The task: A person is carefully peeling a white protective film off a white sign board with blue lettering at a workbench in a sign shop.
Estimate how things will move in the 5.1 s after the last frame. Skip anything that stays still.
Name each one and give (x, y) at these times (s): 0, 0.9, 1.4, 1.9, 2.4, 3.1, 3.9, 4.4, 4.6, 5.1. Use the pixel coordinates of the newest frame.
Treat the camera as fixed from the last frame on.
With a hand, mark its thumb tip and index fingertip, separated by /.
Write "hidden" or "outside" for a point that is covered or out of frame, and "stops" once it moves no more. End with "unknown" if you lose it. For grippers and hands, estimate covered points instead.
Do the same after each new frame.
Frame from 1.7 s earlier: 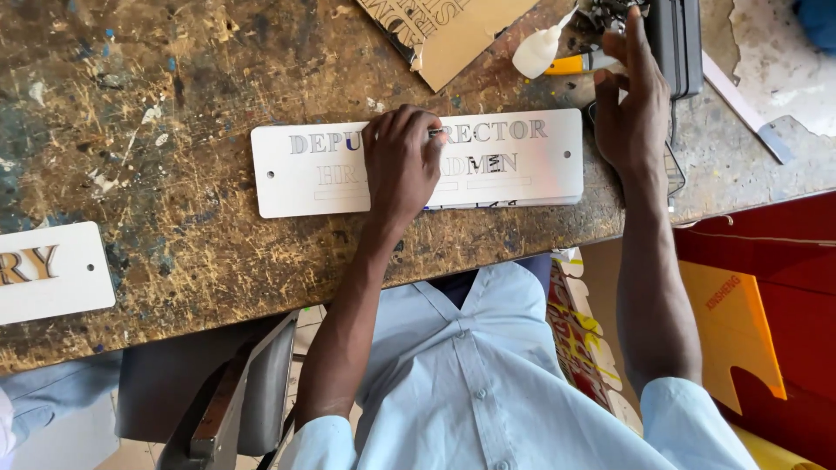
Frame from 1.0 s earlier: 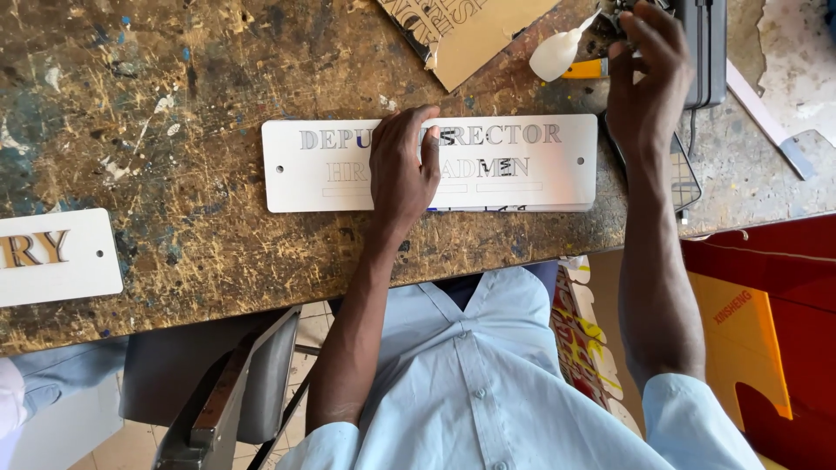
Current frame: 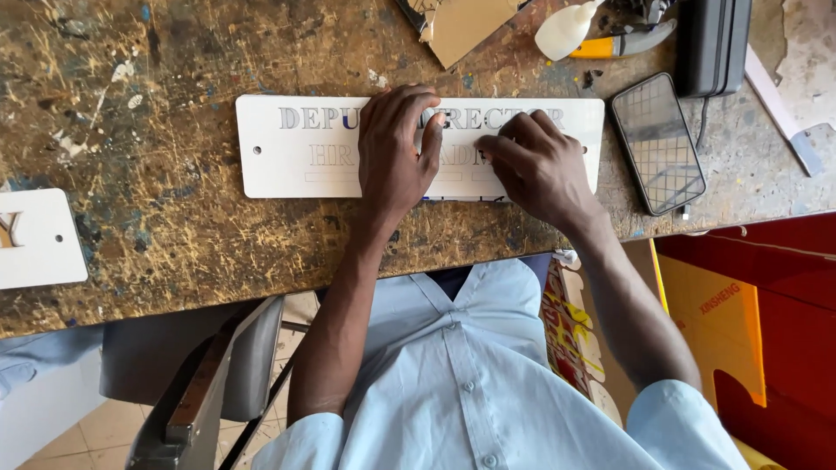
right hand: (499, 146)/(481, 147) (500, 155)/(481, 158) (498, 153)/(474, 153) (491, 150)/(479, 151) (490, 152)/(482, 150) (505, 149)/(501, 153) (544, 134)/(541, 137) (546, 140)/(534, 149) (502, 145)/(498, 147) (504, 144)/(507, 151)

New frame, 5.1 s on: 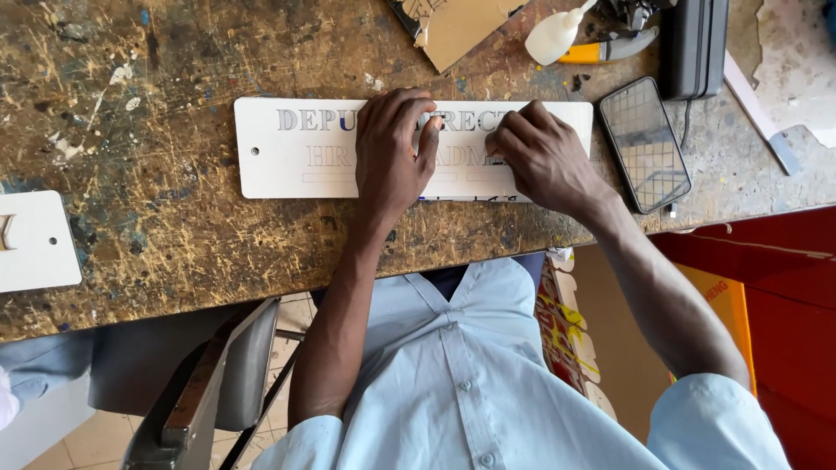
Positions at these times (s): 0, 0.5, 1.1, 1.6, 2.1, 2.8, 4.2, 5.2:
small piece of white protective film: (495, 157) (493, 158) (502, 154) (496, 155) (497, 155) (495, 156) (500, 155) (613, 50)
right hand: (497, 145)/(500, 152) (497, 154)/(495, 151) (511, 143)/(515, 141) (509, 149)/(498, 156) (510, 150)/(500, 150) (509, 152)/(500, 151) (507, 150)/(497, 148) (624, 49)/(610, 45)

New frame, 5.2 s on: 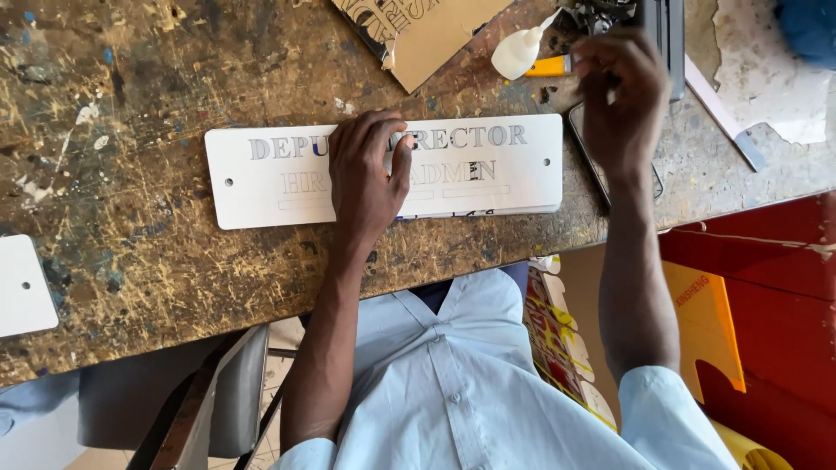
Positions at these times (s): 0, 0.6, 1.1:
right hand: (586, 63)/(571, 61) (559, 86)/(560, 50) (487, 160)/(475, 164)

